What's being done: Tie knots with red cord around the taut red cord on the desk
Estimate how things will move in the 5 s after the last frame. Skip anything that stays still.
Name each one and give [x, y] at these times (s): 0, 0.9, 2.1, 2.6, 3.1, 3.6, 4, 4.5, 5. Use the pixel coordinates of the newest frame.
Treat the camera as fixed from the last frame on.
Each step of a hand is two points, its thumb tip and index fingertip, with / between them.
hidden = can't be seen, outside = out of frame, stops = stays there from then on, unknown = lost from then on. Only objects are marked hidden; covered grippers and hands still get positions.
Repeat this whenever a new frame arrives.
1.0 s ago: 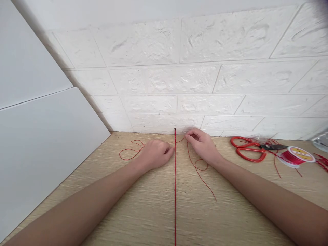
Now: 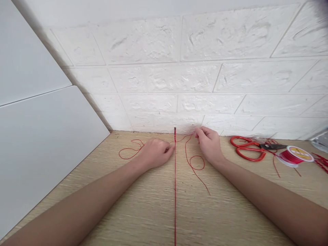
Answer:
left hand: [175, 147]/[165, 156] [174, 146]/[166, 156] [168, 145]/[168, 146] [173, 147]/[169, 150] [177, 151]/[171, 156] [179, 153]/[174, 157] [179, 155]/[173, 159] [174, 148]/[177, 145] [174, 148]/[177, 148]
right hand: [195, 129]/[197, 139] [187, 132]/[184, 141] [180, 142]/[182, 149] [179, 146]/[179, 148] [178, 144]/[184, 152] [177, 146]/[180, 152] [177, 147]/[180, 153] [179, 152]/[180, 152] [181, 150]/[180, 149]

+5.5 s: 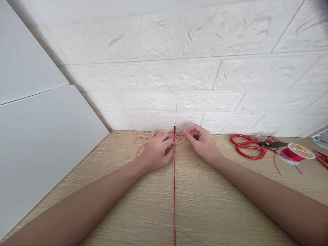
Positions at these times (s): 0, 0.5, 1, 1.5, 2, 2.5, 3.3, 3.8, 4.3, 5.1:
loose red knotting cord: [179, 139] [180, 138] [180, 138] [182, 139] [183, 140] [182, 140] [177, 140] [179, 142] [182, 146] [179, 145]
left hand: [173, 147]/[174, 148] [173, 148]/[173, 148] [176, 148]/[172, 150] [174, 142]/[167, 151] [173, 141]/[166, 151] [171, 138]/[165, 150] [171, 135]/[166, 149] [172, 137]/[164, 149] stops
right hand: [184, 133]/[186, 135] [201, 120]/[192, 134] [206, 121]/[196, 132] [198, 132]/[195, 124] [232, 126]/[226, 113] [301, 93]/[301, 71] [183, 152]/[173, 148] [184, 149]/[186, 150] [195, 137]/[196, 137] [182, 165]/[174, 159]

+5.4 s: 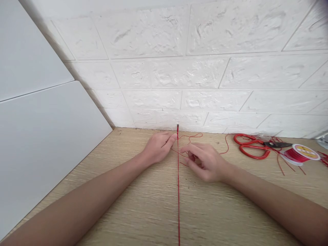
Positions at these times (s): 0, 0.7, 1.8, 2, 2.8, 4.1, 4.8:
loose red knotting cord: [182, 145] [179, 147] [180, 148] [178, 148] [176, 147] stops
left hand: [177, 135]/[170, 147] [171, 148]/[174, 148] [178, 149]/[175, 151] [178, 143]/[173, 145] [158, 122]/[155, 124] [180, 146]/[178, 130] [155, 129]/[155, 123]
right hand: [189, 162]/[182, 157] [184, 156]/[177, 141] [185, 151]/[180, 142] stops

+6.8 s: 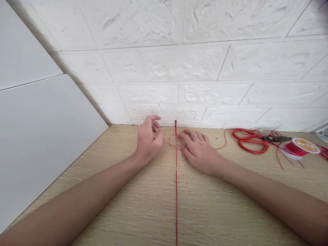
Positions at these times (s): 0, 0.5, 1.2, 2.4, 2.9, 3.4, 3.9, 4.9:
left hand: [160, 130]/[162, 121] [171, 143]/[168, 145] [167, 131]/[170, 129] [166, 142]/[172, 136] [165, 139]/[169, 137] [168, 146]/[177, 139] [170, 147]/[177, 140] [169, 145]/[177, 134]
right hand: [184, 146]/[179, 137] [183, 146]/[180, 134] [185, 146]/[181, 134] [189, 146]/[184, 140] [187, 147]/[188, 146] [187, 148]/[187, 150] [184, 148]/[185, 149] [185, 146]/[185, 146]

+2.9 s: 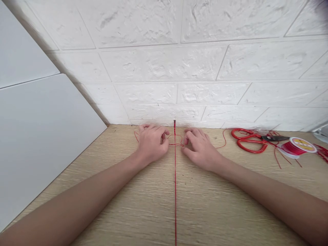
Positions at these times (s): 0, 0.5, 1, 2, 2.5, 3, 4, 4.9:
left hand: [164, 139]/[168, 137] [167, 146]/[176, 139] [169, 147]/[176, 140] [168, 145]/[176, 134] [166, 143]/[174, 132] [167, 143]/[175, 133] [170, 140]/[176, 132] [169, 141]/[176, 132]

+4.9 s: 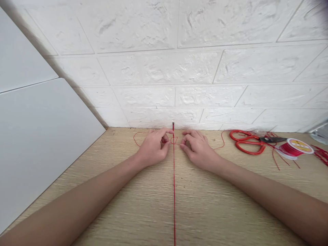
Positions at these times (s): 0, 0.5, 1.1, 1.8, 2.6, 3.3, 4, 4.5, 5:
left hand: [168, 143]/[174, 135] [168, 143]/[173, 134] [166, 140]/[171, 132] [164, 138]/[169, 132] [163, 138]/[167, 135] [161, 139]/[166, 135] [170, 138]/[171, 140] [170, 139]/[169, 142] [170, 140]/[167, 147]
right hand: [183, 145]/[184, 147] [181, 146]/[182, 145] [183, 143]/[184, 142] [187, 140]/[187, 142] [190, 139]/[190, 140] [191, 137]/[190, 139] [178, 140]/[177, 140] [176, 140]/[178, 144] [177, 139]/[180, 145]

